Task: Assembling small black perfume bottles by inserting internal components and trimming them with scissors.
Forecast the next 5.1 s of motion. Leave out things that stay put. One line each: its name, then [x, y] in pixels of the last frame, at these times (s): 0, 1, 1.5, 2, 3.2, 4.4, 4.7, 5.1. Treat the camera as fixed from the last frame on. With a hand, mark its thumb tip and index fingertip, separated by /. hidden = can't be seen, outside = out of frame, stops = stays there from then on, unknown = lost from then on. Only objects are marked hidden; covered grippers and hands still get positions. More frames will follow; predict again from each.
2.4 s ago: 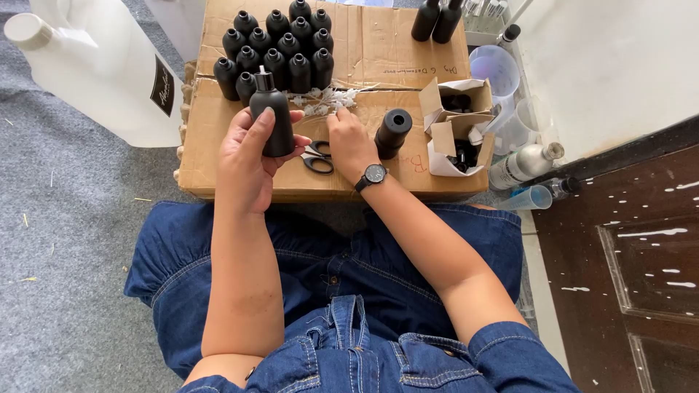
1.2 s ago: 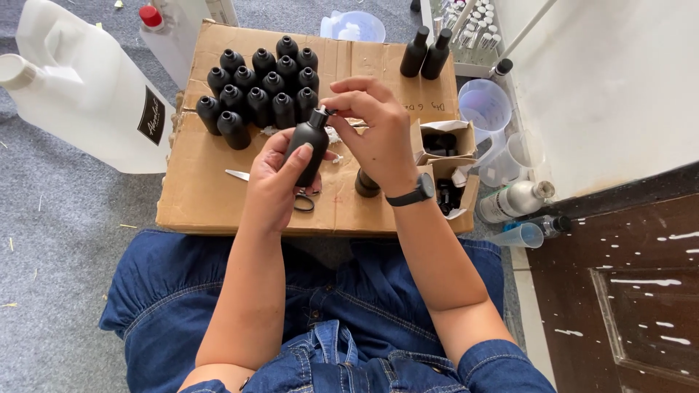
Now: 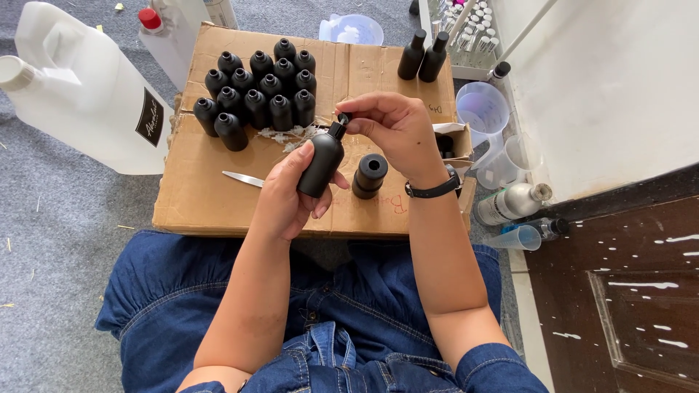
small matte black perfume bottle: [321, 163] [322, 168] [315, 181] [299, 170] [289, 167] [283, 135] [274, 113] [262, 108]
small black spray nozzle: [343, 118] [350, 128] [349, 156] [337, 162] [328, 169] [324, 121] [322, 104] [315, 91]
left hand: [302, 144]/[327, 150] [307, 138]/[334, 162] [311, 160]/[319, 170] [320, 185]/[314, 152] [312, 191]/[308, 154] [293, 138]/[282, 131] [278, 125]/[269, 102] [279, 130]/[254, 90]
right hand: [348, 123]/[345, 105] [356, 129]/[356, 120] [355, 153]/[357, 147] [341, 160]/[351, 154] [335, 159]/[328, 160] [329, 122]/[329, 109] [328, 107]/[328, 93] [320, 103]/[324, 80]

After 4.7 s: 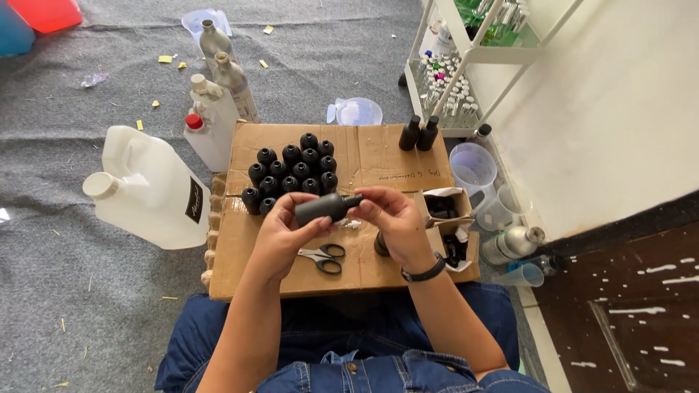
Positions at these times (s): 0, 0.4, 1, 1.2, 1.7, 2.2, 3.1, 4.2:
small matte black perfume bottle: [321, 210] [316, 211] [330, 216] [349, 212] [358, 239] [356, 243] [355, 243] [350, 242]
small black spray nozzle: [357, 200] [353, 194] [354, 183] [363, 177] [335, 207] [333, 210] [335, 211] [328, 212]
left hand: [326, 220]/[315, 200] [332, 229]/[310, 199] [350, 234]/[316, 214] [358, 237]/[335, 215] [322, 207]/[333, 196] [327, 209]/[335, 198] [327, 208]/[334, 202] [322, 208]/[327, 203]
right hand: [363, 203]/[361, 191] [358, 203]/[359, 184] [353, 209]/[345, 191] [369, 201]/[356, 190] [372, 211]/[352, 218] [371, 211]/[341, 232] [365, 223]/[345, 222] [363, 228]/[345, 214]

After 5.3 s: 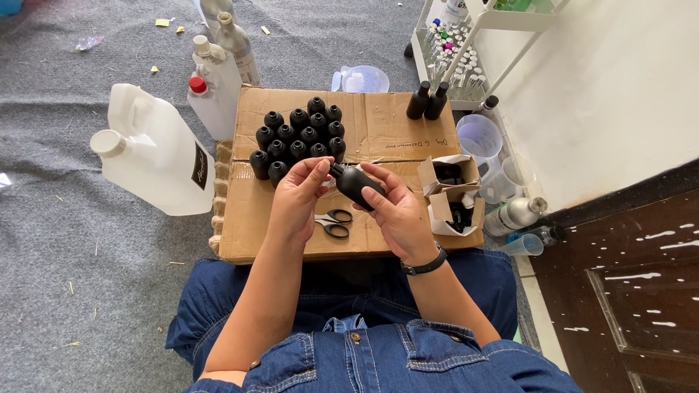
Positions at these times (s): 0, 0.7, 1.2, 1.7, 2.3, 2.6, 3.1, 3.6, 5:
small matte black perfume bottle: [360, 188] [354, 189] [357, 187] [355, 188] [350, 196] [345, 202] [342, 202] [343, 201] [352, 196]
right hand: [366, 189]/[364, 162] [366, 189]/[360, 167] [362, 197]/[363, 173] [358, 204]/[362, 174] [370, 194]/[356, 179] [367, 193]/[339, 207] [364, 199]/[343, 195] [363, 202]/[351, 189] [376, 197]/[365, 180]

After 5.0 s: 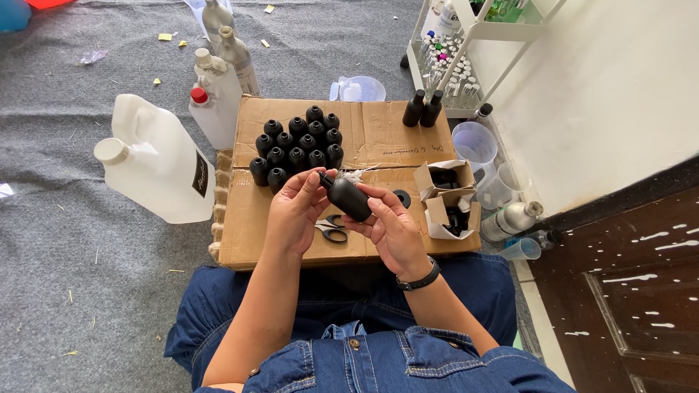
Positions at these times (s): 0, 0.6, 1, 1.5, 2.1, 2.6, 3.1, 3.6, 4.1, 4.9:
left hand: [314, 175]/[321, 168] [310, 173]/[315, 171] [309, 173]/[314, 174] [308, 174]/[313, 176] [309, 175]/[314, 177] [311, 173]/[315, 173] [313, 175]/[314, 179] [314, 178]/[314, 183] [306, 174]/[311, 179] [344, 202]/[346, 184]
right hand: [372, 200]/[361, 184] [358, 214]/[353, 193] [362, 210]/[356, 190] [364, 208]/[355, 191] [353, 223]/[353, 200] [364, 211]/[356, 195] [356, 223]/[355, 195] [348, 234]/[354, 200] [360, 220]/[349, 211] [356, 223]/[357, 200]

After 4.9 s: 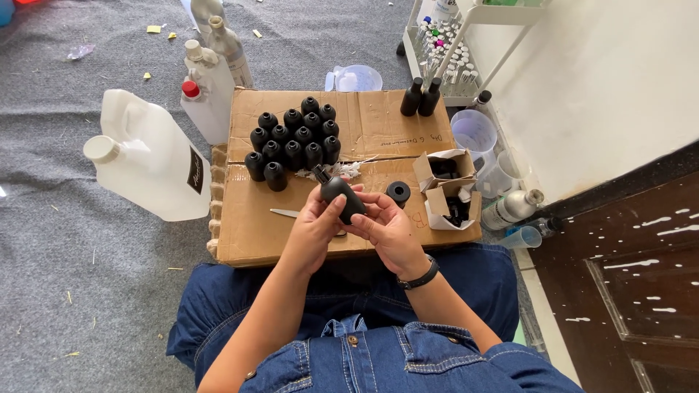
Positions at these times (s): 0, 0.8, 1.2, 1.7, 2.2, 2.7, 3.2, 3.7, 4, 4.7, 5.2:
small matte black perfume bottle: [342, 200] [292, 211] [288, 211] [288, 211] [288, 212] [283, 211] [300, 217] [324, 232] [327, 235] [331, 235] [341, 228]
small black spray nozzle: [317, 170] [276, 197] [273, 195] [271, 195] [270, 196] [266, 190] [301, 185] [344, 208] hidden hidden hidden
black cylindrical bottle cap: hidden hidden hidden hidden hidden [448, 152] [389, 177] [353, 202] [349, 208] [353, 205] [354, 193]
left hand: [341, 196]/[344, 178] [302, 213]/[285, 196] [299, 210]/[285, 198] [297, 210]/[283, 198] [295, 210]/[283, 199] [285, 205]/[279, 197] [307, 212]/[299, 200] [332, 235]/[331, 216] [332, 233]/[334, 220] [333, 224]/[343, 205] [341, 215]/[350, 196]
right hand: [354, 217]/[355, 194] [444, 162]/[441, 160] [442, 173]/[437, 171] [442, 173]/[436, 172] [439, 164]/[440, 154] [438, 159]/[454, 144] [391, 181]/[391, 166] [359, 209]/[357, 189] [356, 212]/[353, 191] [358, 208]/[360, 198] [326, 254]/[362, 174]

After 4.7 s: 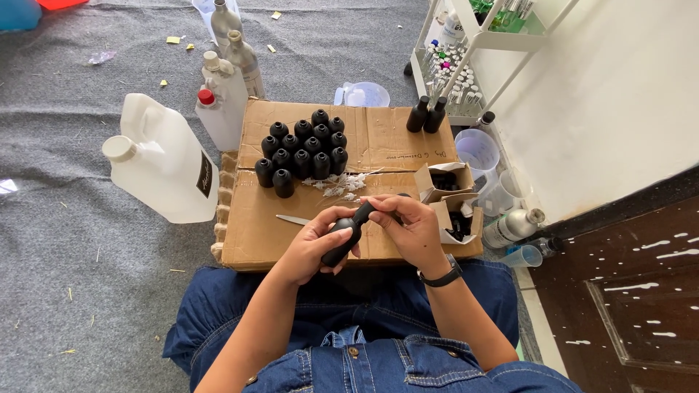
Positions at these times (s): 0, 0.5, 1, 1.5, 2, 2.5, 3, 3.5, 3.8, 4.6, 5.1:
small matte black perfume bottle: [341, 240] [350, 234] [355, 238] [357, 240] [358, 240] [357, 239] [358, 243] [360, 243] [361, 232] [385, 164] [397, 169]
black cylindrical bottle cap: [364, 212] [365, 200] [367, 202] [368, 203] [368, 202] [368, 206] [369, 210] [370, 210] [371, 198] [364, 137] [374, 143]
left hand: [343, 230]/[353, 212] [351, 221]/[360, 203] [352, 223]/[358, 207] [355, 223]/[358, 211] [357, 223]/[360, 212] [358, 223]/[362, 212] [360, 226]/[366, 217] [356, 221]/[367, 216] [351, 206]/[363, 201] [369, 149]/[367, 140] [383, 149]/[377, 133]
right hand: [368, 214]/[370, 205] [334, 259]/[373, 182] [346, 258]/[370, 188] [348, 263]/[368, 190] [347, 263]/[368, 189] [347, 262]/[370, 195] [347, 264]/[369, 197] [349, 262]/[370, 197] [351, 252]/[371, 184] [390, 189]/[385, 159] [386, 198]/[405, 157]

